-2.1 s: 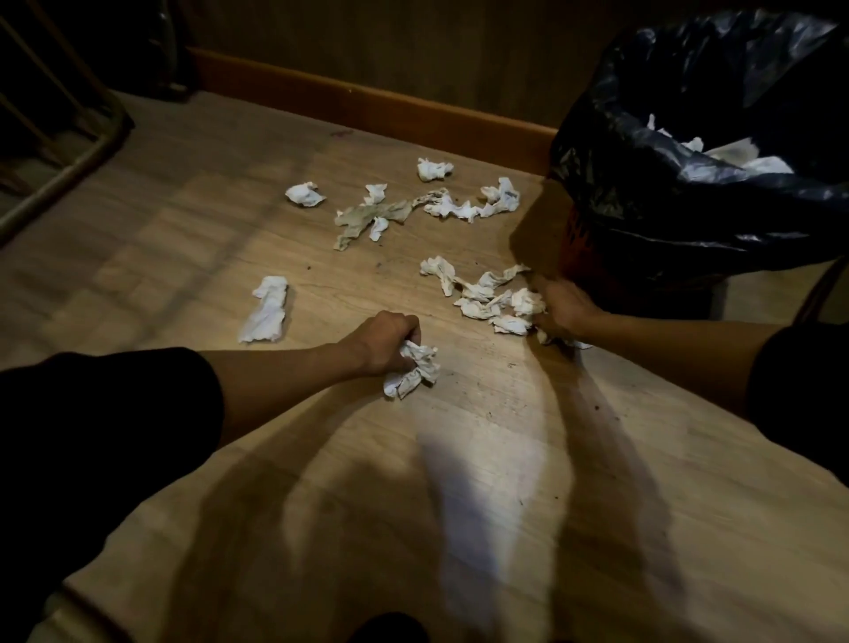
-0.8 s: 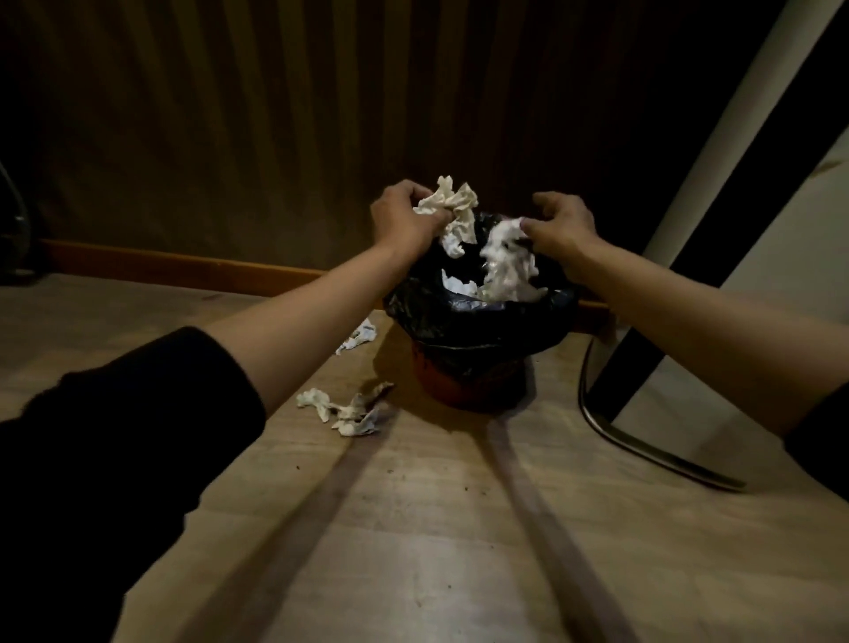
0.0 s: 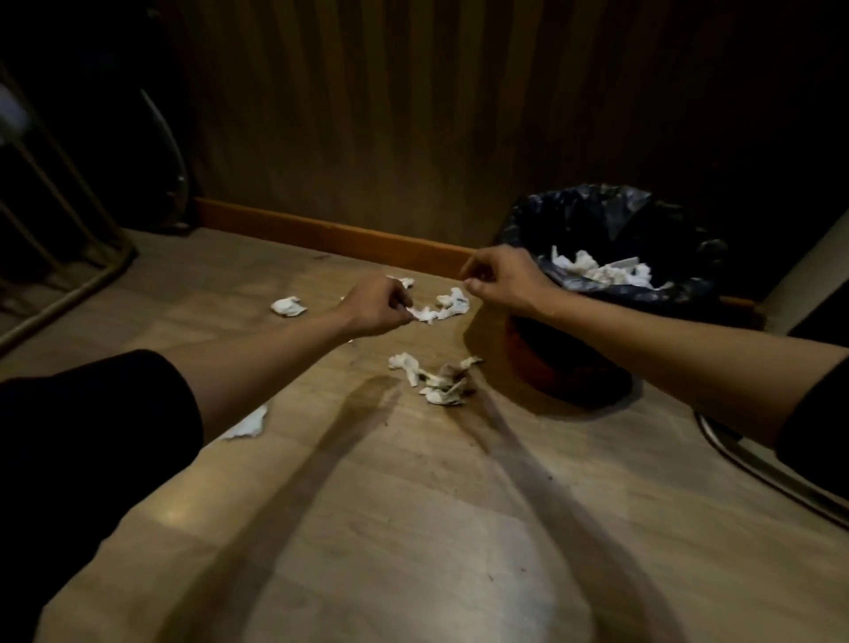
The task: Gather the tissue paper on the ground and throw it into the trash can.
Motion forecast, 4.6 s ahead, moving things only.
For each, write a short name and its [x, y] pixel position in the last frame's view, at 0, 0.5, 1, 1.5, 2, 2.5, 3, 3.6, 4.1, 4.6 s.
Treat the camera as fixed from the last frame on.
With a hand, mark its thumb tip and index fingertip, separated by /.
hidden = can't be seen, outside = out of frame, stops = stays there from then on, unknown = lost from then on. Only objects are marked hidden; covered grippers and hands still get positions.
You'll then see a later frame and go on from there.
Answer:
small twisted tissue: [405, 366] [405, 366] [410, 380] [345, 407] [324, 410] hidden hidden hidden hidden hidden
stained crumpled tissue: [447, 384] [447, 384] [430, 392] [414, 392] [411, 390] [400, 338] [399, 335] [438, 312] [437, 330] hidden
flat folded white tissue: [247, 423] [247, 423] [247, 423] [247, 423] [247, 423] [257, 394] [340, 347] [346, 341] [347, 359] [350, 374]
brownish tissue: [341, 321] [341, 321] [341, 321] [341, 321] [341, 321] [341, 321] [341, 321] [355, 319] [349, 339] [356, 364]
curled white tissue: [454, 302] [454, 302] [454, 302] [454, 302] [454, 302] [454, 302] [454, 302] [449, 297] [444, 305] [446, 372]
small white tissue piece: [344, 303] [344, 303] [344, 303] [344, 303] [344, 303] [344, 303] [344, 303] [344, 303] [341, 330] hidden
left hand: [405, 316]/[407, 312] [398, 384]/[396, 362] [412, 397]/[405, 393] [348, 395]/[349, 393] [324, 409]/[316, 404] [263, 398]/[251, 406] [342, 346]/[335, 345] [346, 344]/[342, 323] [346, 362]/[342, 354] [351, 376]/[346, 360]
right hand: [469, 282]/[466, 279] [461, 391]/[463, 356] [441, 397]/[440, 380] [430, 389]/[417, 385] [421, 388]/[417, 384] [409, 333]/[407, 332] [403, 334]/[405, 330] [439, 310]/[451, 294] [439, 328]/[442, 326] [456, 373]/[461, 370]

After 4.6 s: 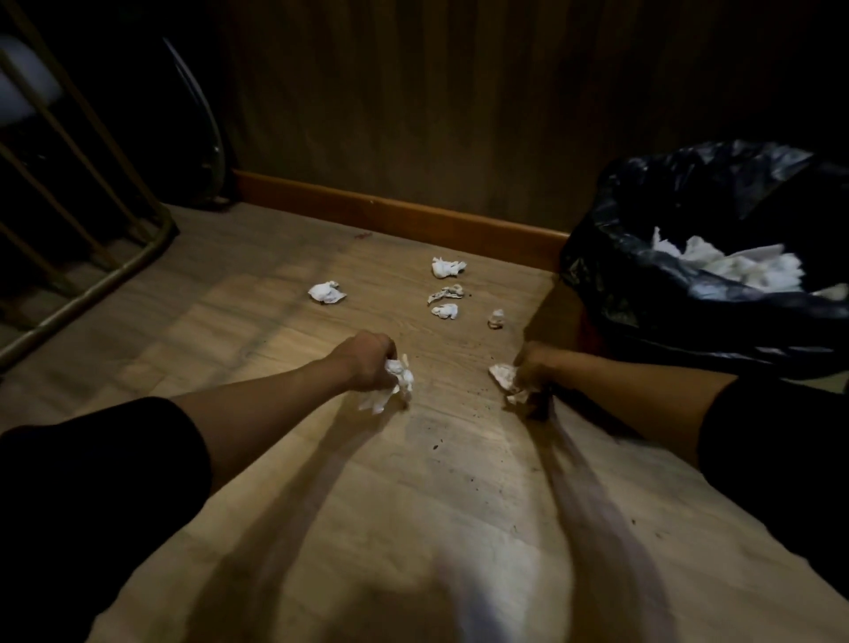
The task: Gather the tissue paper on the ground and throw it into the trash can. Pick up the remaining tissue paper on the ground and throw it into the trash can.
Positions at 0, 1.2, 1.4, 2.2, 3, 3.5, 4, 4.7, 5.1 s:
flat folded white tissue: [395, 382] [749, 183] [697, 216] hidden hidden hidden hidden hidden hidden
brownish tissue: [402, 370] [785, 198] hidden hidden hidden hidden hidden hidden hidden
ragged white tissue piece: [444, 312] [444, 312] [444, 312] [444, 312] [444, 312] [445, 319] [477, 347] [561, 213] [837, 151]
curled white tissue: [505, 378] [848, 186] hidden hidden hidden hidden hidden hidden hidden
round white tissue wad: [326, 293] [326, 293] [326, 293] [326, 293] [326, 293] [390, 311] [446, 317] [463, 260] [660, 121]
thin stained tissue scrap: [446, 293] [446, 293] [446, 293] [446, 293] [446, 293] [446, 293] [449, 299] [481, 279] [682, 158]
left hand: [395, 382]/[390, 361] [746, 202]/[735, 149] [690, 203]/[685, 165] [404, 315]/[399, 326] [338, 312]/[336, 299] [398, 314]/[381, 304] [441, 321]/[439, 314] [469, 274]/[464, 265] [682, 126]/[665, 115]
right hand: [519, 381]/[523, 376] [839, 208]/outside [826, 207]/[829, 194] [494, 317]/[491, 312] [486, 319]/[490, 315] [449, 327]/[455, 320] [479, 356]/[486, 349] [550, 229]/[569, 220] [827, 139]/[831, 137]

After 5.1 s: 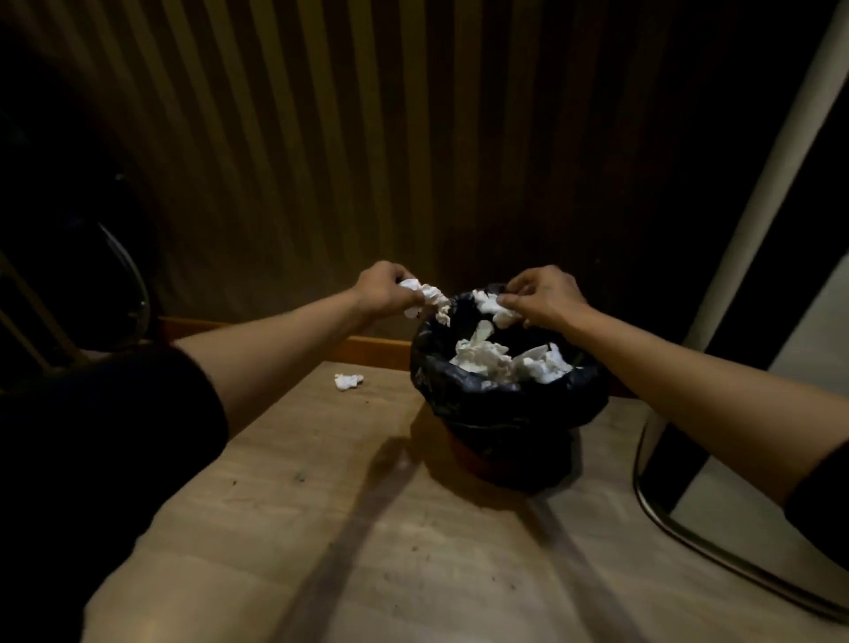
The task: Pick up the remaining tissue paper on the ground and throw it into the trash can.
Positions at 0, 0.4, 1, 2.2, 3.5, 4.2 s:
white tissue wad: [348, 382] [348, 382] [348, 382] [334, 390] [388, 342] hidden
left hand: [426, 296]/[421, 288] [408, 330]/[407, 327] [320, 382]/[321, 377] [272, 372]/[278, 356] [353, 350]/[354, 356] [453, 310]/[459, 307]
right hand: [499, 298]/[509, 295] [495, 290]/[492, 291] [340, 390]/[341, 391] [328, 389]/[328, 392] [367, 344]/[377, 336] [522, 306]/[525, 303]

